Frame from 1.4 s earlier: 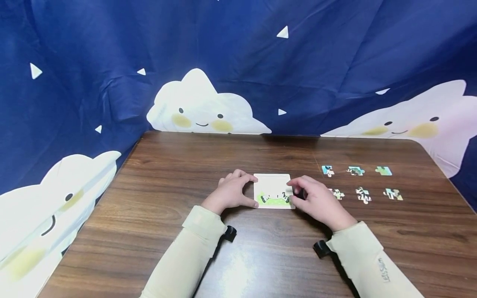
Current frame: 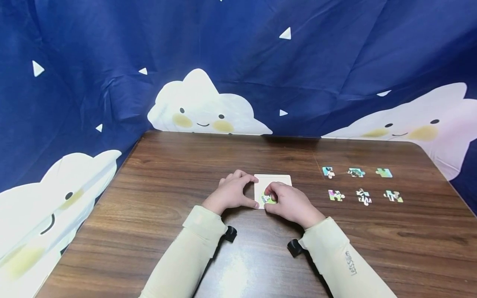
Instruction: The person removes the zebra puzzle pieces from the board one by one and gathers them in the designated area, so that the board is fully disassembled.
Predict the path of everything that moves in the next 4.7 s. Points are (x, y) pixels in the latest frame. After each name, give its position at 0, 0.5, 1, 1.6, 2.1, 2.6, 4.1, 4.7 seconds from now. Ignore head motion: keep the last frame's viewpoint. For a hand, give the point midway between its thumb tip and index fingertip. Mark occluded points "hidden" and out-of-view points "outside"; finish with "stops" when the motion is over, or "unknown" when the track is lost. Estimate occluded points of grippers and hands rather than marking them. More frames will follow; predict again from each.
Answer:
green corner puzzle piece with black hoof: (266, 199) (268, 199) (269, 198) (269, 197) (273, 205) (290, 213) (338, 227) (342, 228)
right hand: (273, 201) (272, 201) (272, 200) (270, 198) (281, 205) (298, 214) (348, 230) (350, 229)

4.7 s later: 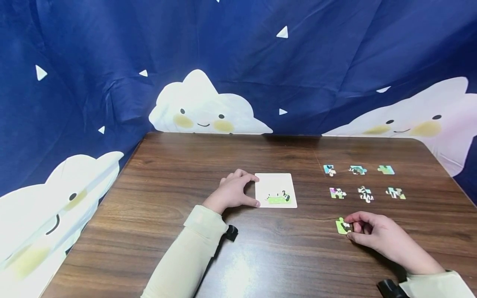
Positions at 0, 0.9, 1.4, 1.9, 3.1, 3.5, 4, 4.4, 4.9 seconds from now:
green edge puzzle piece with side tabs: (277, 199) (277, 199) (277, 199) (277, 199) (271, 199) (272, 200) (283, 205) (298, 210) (323, 216)
right hand: (351, 227) (327, 215) (301, 205) (285, 194) (275, 198) (275, 200) (289, 204) (305, 209) (330, 215)

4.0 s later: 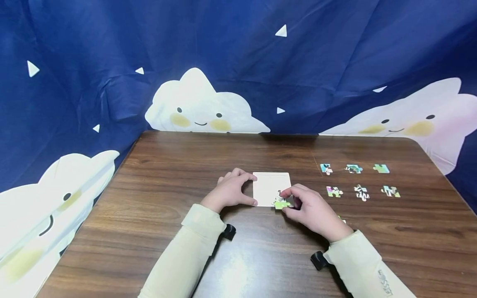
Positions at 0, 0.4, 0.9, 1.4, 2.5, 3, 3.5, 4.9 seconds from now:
green edge puzzle piece with side tabs: (281, 204) (296, 209) (321, 214) (346, 219) (378, 224) (376, 226) hidden (375, 227)
right hand: (287, 203) (303, 208) (327, 214) (353, 220) (385, 224) (383, 225) (365, 214) (291, 196)

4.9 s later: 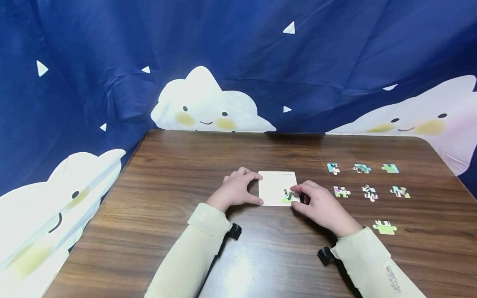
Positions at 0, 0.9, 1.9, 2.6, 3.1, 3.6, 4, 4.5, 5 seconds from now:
green corner puzzle piece with striped zebra leg: (288, 196) (288, 197) (277, 200) (277, 201) (276, 201) (277, 201) (282, 201) (282, 202) (286, 201)
right hand: (297, 196) (294, 200) (288, 202) (287, 206) (284, 203) (282, 202) (286, 202) (292, 206) (292, 203)

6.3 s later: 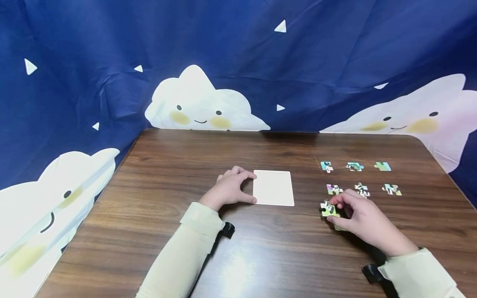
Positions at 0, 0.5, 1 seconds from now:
green corner puzzle piece with striped zebra leg: (328, 209) (363, 212) (393, 216)
right hand: (334, 212) (371, 216) (400, 220)

